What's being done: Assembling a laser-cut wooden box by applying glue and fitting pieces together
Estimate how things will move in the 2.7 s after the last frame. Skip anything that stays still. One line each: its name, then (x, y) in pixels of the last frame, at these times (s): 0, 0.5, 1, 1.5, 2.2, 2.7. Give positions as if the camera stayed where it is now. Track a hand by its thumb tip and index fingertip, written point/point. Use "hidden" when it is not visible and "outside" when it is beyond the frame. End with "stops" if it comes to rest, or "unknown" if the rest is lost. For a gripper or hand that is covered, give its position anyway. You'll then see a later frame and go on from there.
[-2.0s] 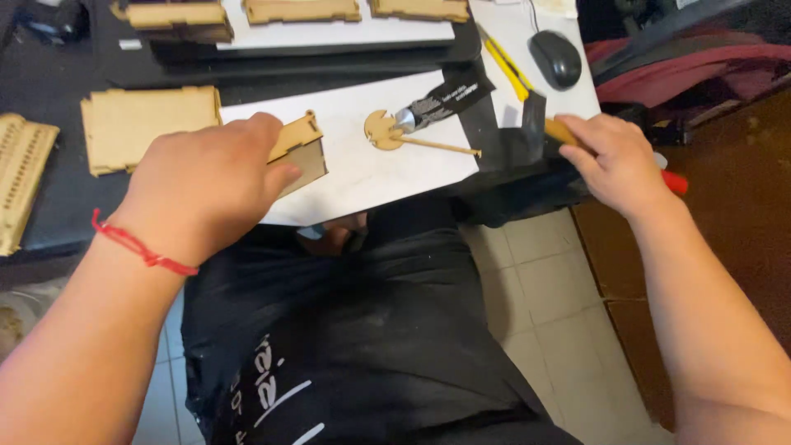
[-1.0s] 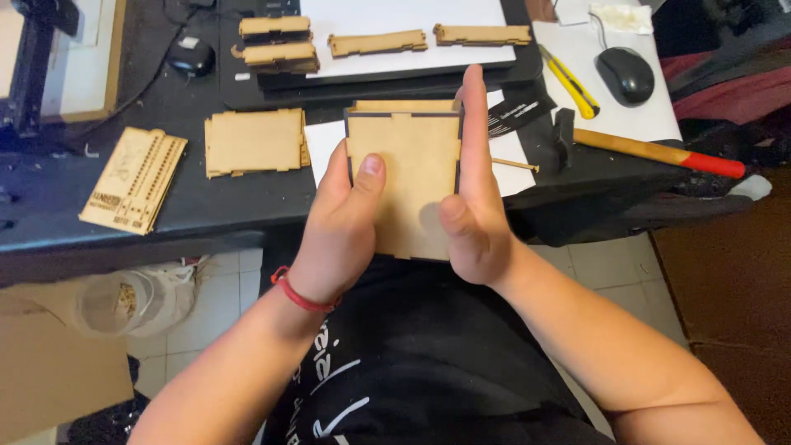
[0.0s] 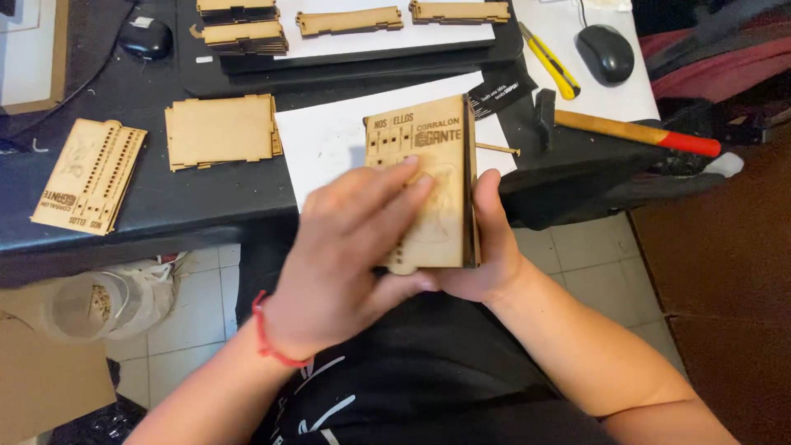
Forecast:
wooden box with engraved lid: (420, 183) (426, 207) (449, 174) (452, 172) (407, 199) (383, 222)
left hand: (436, 291)/(431, 183) (383, 214)/(439, 160) (406, 263)/(429, 251) (413, 263)/(412, 240) (358, 109)/(392, 111) (359, 183)/(349, 131)
right hand: (497, 178)/(390, 158) (471, 197)/(391, 190) (531, 166)/(405, 144) (531, 164)/(400, 142) (470, 179)/(368, 190) (452, 187)/(366, 193)

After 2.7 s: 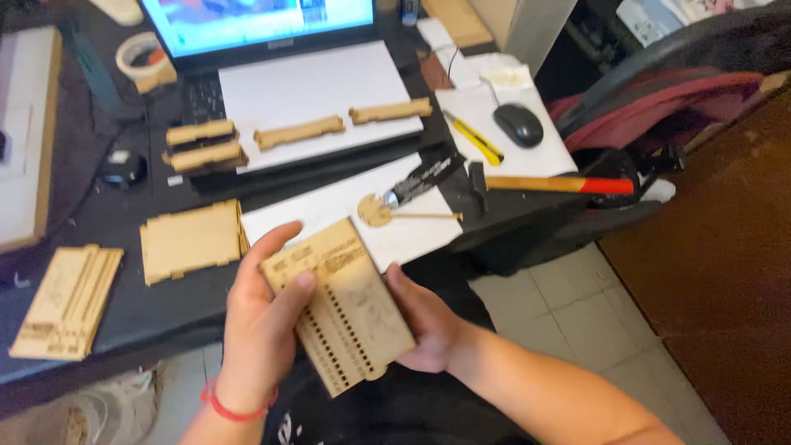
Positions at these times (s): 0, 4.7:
wooden box with engraved lid: (337, 305) (430, 29)
left hand: (309, 276)/(299, 231) (265, 327)/(269, 296)
right hand: (392, 266)/(321, 280) (493, 220)/(474, 201)

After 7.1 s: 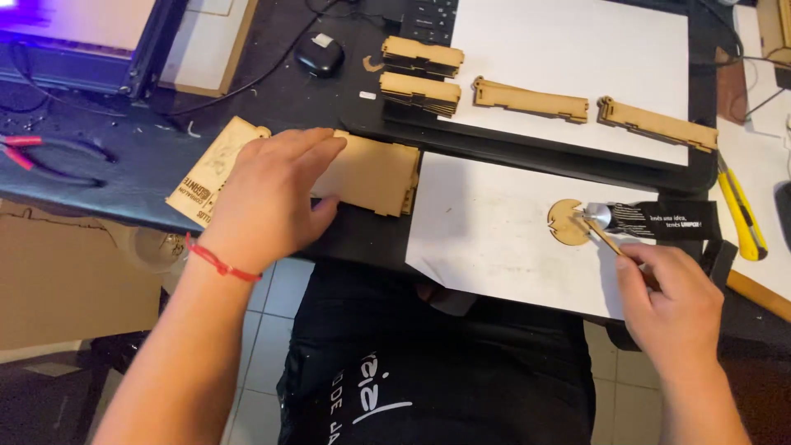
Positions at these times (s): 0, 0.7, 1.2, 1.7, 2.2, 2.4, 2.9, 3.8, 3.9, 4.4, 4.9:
thin wooden glue stick: (611, 242) (603, 246) (599, 248) (602, 251) (604, 251) (602, 252) (610, 249) (616, 246) (617, 247) (628, 247) (621, 247)
rectangular wooden base panel: (365, 173) (374, 173) (364, 141) (375, 124) (423, 129) (433, 135) (492, 242) stops
left hand: (333, 202)/(345, 145) (352, 219)/(364, 165) (334, 133)/(337, 130) (328, 105)/(332, 105) (380, 149)/(381, 133) (398, 158)/(395, 141) (492, 199)/(474, 216) (620, 133)/(626, 111) (636, 128)/(643, 106) (653, 132)/(661, 111) (661, 151)/(705, 99)
right hand: (628, 260)/(625, 253) (618, 262)/(611, 253) (617, 261)/(611, 252) (612, 262)/(607, 253) (611, 262)/(604, 252) (609, 261)/(602, 252) (615, 263)/(610, 253) (612, 261)/(612, 252) (612, 261)/(613, 252) (626, 260)/(620, 254) (616, 258)/(615, 250)

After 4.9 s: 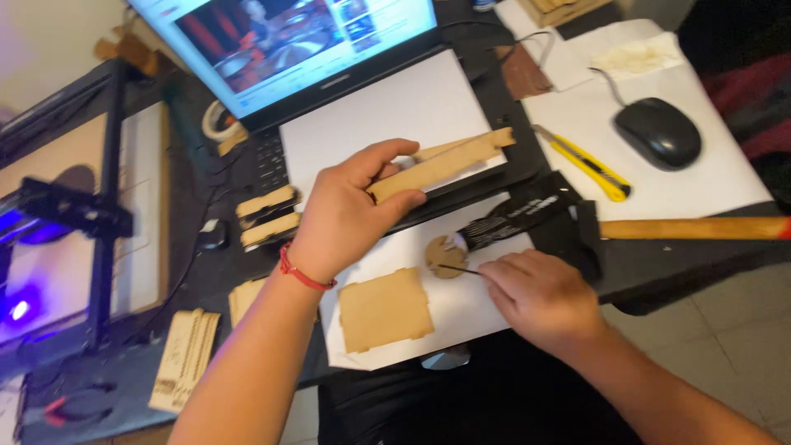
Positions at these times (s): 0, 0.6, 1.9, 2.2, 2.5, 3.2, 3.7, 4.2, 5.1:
thin wooden glue stick: (467, 271) (469, 268) (474, 267) (476, 264) (480, 263) (474, 264) (471, 265) (464, 257) (461, 246)
long wooden side strip: (440, 167) (364, 232) (386, 241) (380, 254) (374, 256) stops
short wooden side piece: (271, 229) (271, 229) (271, 229) (271, 229) (271, 229) (254, 230) (295, 348) (309, 352) (319, 366)
left hand: (419, 198)/(418, 149) (336, 269)/(316, 247) (356, 269)/(363, 262) (354, 272)/(353, 262) (273, 251)/(266, 241) (250, 250)/(240, 230) (301, 346)/(296, 321) (310, 372)/(304, 317) (317, 383)/(318, 334)
right hand: (482, 276)/(478, 269) (486, 275)/(479, 267) (491, 269)/(480, 266) (494, 269)/(485, 264) (497, 268)/(491, 262) (490, 269)/(484, 264) (496, 271)/(482, 261) (477, 268)/(472, 259) (478, 263)/(468, 263)

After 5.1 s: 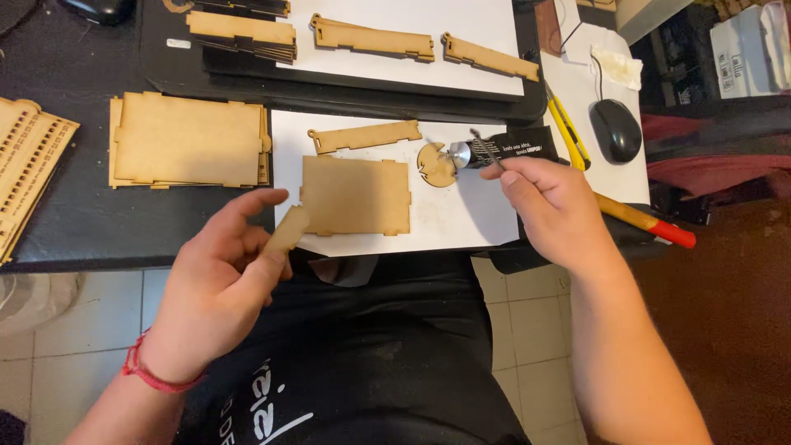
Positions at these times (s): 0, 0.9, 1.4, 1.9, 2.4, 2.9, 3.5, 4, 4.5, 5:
thin wooden glue stick: (491, 153) (443, 244) (443, 240) (450, 228) (440, 252) (461, 225) (449, 246) (467, 223) (454, 220) (463, 219)
short wooden side piece: (285, 235) (382, 241) (387, 249) (388, 251) (387, 250) (391, 252) (400, 251) stops
left hand: (277, 255)/(288, 197) (372, 261)/(382, 262) (379, 272)/(393, 266) (375, 274)/(387, 269) (376, 272)/(383, 271) (376, 275)/(388, 275) (386, 277)/(393, 271) (383, 281)/(391, 276) (383, 284)/(394, 281) (379, 282)/(388, 282)
right hand: (508, 174)/(485, 175) (453, 260)/(442, 243) (455, 256)/(447, 238) (465, 244)/(455, 227) (458, 263)/(448, 247) (482, 247)/(468, 232) (470, 256)/(459, 247) (495, 232)/(476, 215) (482, 223)/(465, 209) (491, 219)/(476, 209)

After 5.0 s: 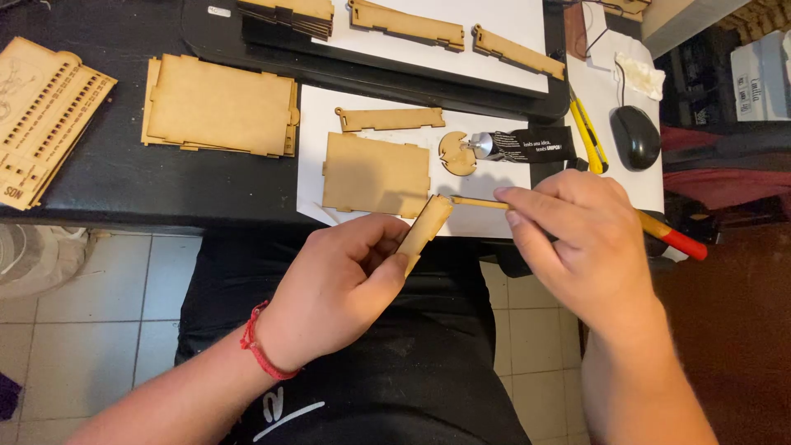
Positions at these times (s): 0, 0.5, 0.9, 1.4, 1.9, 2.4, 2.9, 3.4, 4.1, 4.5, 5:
thin wooden glue stick: (486, 204) (490, 196) (500, 233) (477, 266) (480, 266) (542, 276) (483, 285) (486, 281) (487, 297) (508, 266) (503, 276)
short wooden side piece: (424, 231) (426, 233) (414, 230) (403, 225) (407, 227) (414, 210) (429, 217) (450, 226) (454, 242) (457, 246) (460, 251)
left hand: (399, 258)/(407, 260) (405, 260)/(410, 261) (377, 235)/(397, 217) (365, 230)/(394, 211) (372, 227)/(397, 214) (393, 235)/(397, 230) (420, 228)/(413, 238) (436, 232)/(431, 249) (440, 243)/(433, 264) (443, 246)/(432, 271) (449, 251)/(433, 275)
right hand: (514, 206)/(500, 194) (513, 212)/(500, 196) (533, 242)/(508, 227) (512, 270)/(490, 253) (511, 271)/(490, 253) (556, 280)/(542, 256) (512, 300)/(497, 278) (519, 294)/(502, 277) (526, 304)/(506, 285) (551, 277)/(534, 261) (546, 289)/(528, 271)

